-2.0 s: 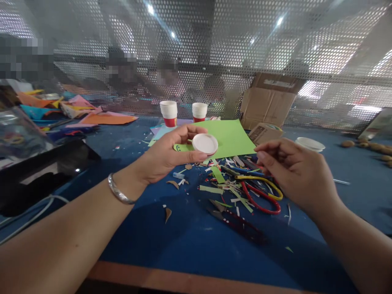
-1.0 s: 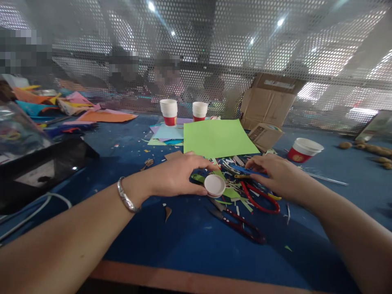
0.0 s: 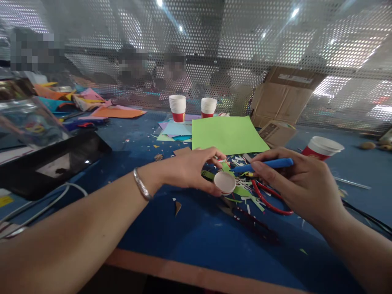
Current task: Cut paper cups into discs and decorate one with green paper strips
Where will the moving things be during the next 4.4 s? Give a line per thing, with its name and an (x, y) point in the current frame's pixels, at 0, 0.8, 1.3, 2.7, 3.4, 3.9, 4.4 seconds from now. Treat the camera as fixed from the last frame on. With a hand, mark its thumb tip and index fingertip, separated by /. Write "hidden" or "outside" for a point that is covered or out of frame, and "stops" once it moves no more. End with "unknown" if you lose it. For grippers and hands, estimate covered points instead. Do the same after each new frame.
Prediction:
white paper cup disc: (225, 182) (224, 178) (223, 179) (222, 170) (221, 172) (221, 173) (220, 175)
blue marker: (262, 166) (254, 170) (265, 162) (265, 165) (260, 170) (257, 171) (251, 171)
left hand: (223, 196)/(227, 162) (224, 195)/(236, 164) (194, 159)/(197, 158) (224, 166)/(224, 165) (215, 187)/(223, 182) (210, 190)/(220, 183) (212, 194)/(220, 186)
right hand: (252, 163)/(254, 167) (244, 166)/(244, 168) (257, 159)/(256, 161) (257, 162)/(254, 160) (251, 167)/(247, 166) (248, 172)/(241, 166) (244, 170)/(238, 167)

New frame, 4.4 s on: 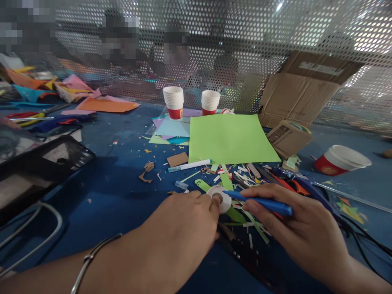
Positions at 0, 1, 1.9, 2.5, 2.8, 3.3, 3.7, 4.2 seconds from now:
white paper cup disc: (219, 199) (219, 200) (218, 200) (217, 200) (217, 200) (217, 201) (218, 203) (220, 209)
blue marker: (258, 202) (251, 199) (258, 207) (249, 198) (246, 195) (244, 195) (255, 191) (267, 203)
left hand: (209, 224)/(219, 210) (210, 221)/(220, 211) (209, 218)/(221, 205) (202, 222)/(219, 200) (205, 227)/(221, 199) (204, 229)/(218, 206) (215, 225)/(214, 213) (222, 198)/(210, 207)
right hand: (250, 202)/(243, 197) (244, 199)/(238, 197) (249, 204)/(244, 204) (242, 195)/(237, 194) (239, 193)/(233, 193) (237, 191)/(233, 192) (247, 187)/(243, 187) (256, 196)/(252, 201)

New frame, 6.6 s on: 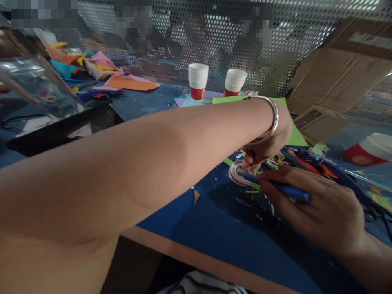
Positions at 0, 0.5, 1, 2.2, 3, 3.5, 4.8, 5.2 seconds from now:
blue marker: (279, 188) (284, 188) (300, 183) (303, 178) (312, 177) (314, 177) (305, 178) (298, 180)
right hand: (262, 181)/(258, 180) (270, 181)/(267, 182) (287, 174)/(283, 176) (289, 171)/(285, 173) (296, 169)/(293, 173) (298, 169)/(294, 172) (290, 172)/(287, 172) (282, 176)/(281, 177)

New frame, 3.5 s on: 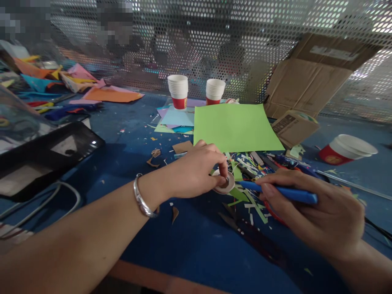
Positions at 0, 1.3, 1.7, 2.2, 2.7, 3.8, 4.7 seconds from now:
white paper cup disc: (224, 183) (223, 181) (224, 183) (225, 184) (225, 185) (228, 188) (231, 192)
blue marker: (277, 192) (271, 194) (265, 195) (267, 202) (270, 195) (274, 199) (271, 202)
left hand: (224, 179)/(222, 179) (220, 189)/(223, 175) (220, 190)/(221, 179) (218, 186)/(222, 178) (219, 188)/(224, 179) (224, 195)/(223, 180) (229, 202)/(224, 184)
right hand: (264, 184)/(261, 187) (258, 187)/(255, 188) (252, 190)/(250, 193) (256, 194)/(252, 197) (257, 188)/(254, 191) (261, 191)/(257, 190) (260, 192)/(252, 192)

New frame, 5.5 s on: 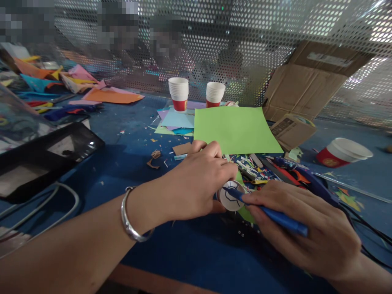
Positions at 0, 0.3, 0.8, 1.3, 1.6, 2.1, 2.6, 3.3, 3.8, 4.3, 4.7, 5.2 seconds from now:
white paper cup disc: (232, 195) (231, 191) (233, 190) (233, 185) (234, 187) (231, 182) (230, 176) (232, 182) (231, 181) (233, 182) (232, 182) (234, 184)
blue marker: (268, 212) (280, 214) (271, 219) (269, 218) (278, 213) (279, 211) (287, 212) (282, 209) (284, 213) (282, 214) (284, 212) (279, 215)
left hand: (227, 207)/(229, 185) (230, 203)/(226, 180) (230, 199)/(229, 179) (227, 192)/(228, 176) (230, 194)/(230, 177) (231, 194)/(225, 172) (225, 186)/(225, 166) (227, 191)/(226, 171) (229, 190)/(227, 170) (229, 190)/(228, 170) (228, 190)/(229, 170) (228, 191)/(231, 172)
right hand: (257, 203)/(248, 202) (265, 203)/(254, 202) (260, 209)/(250, 211) (257, 209)/(247, 211) (266, 203)/(255, 203) (267, 200)/(257, 201) (272, 200)/(263, 199) (270, 197)/(263, 201) (272, 201)/(265, 203) (271, 202)/(263, 205) (270, 200)/(263, 203) (269, 203)/(259, 205)

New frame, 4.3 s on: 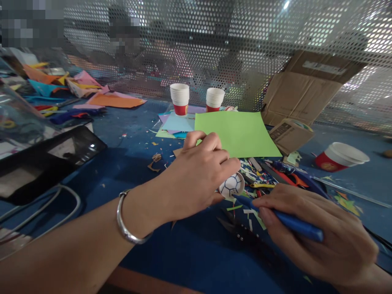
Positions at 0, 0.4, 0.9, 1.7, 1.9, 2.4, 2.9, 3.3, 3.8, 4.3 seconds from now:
white paper cup disc: (232, 185) (231, 185) (233, 187) (234, 188) (234, 189) (234, 185) (237, 189) (240, 192) (240, 198) (239, 198)
blue marker: (279, 216) (281, 215) (275, 217) (274, 221) (274, 223) (281, 223) (279, 227) (281, 224) (286, 227) (287, 226)
left hand: (228, 193)/(227, 173) (227, 193)/(227, 173) (227, 194)/(230, 175) (225, 196)/(230, 176) (227, 198)/(231, 175) (231, 192)/(231, 173) (230, 196)/(235, 176) (231, 196)/(236, 180) (232, 202)/(235, 186) (233, 204)/(235, 186)
right hand: (268, 204)/(260, 208) (267, 203)/(260, 205) (266, 206)/(256, 207) (263, 213)/(253, 213) (266, 213)/(255, 214) (268, 212)/(257, 212) (270, 217)/(258, 217) (269, 215)/(257, 215) (275, 213)/(262, 211) (276, 215)/(263, 215)

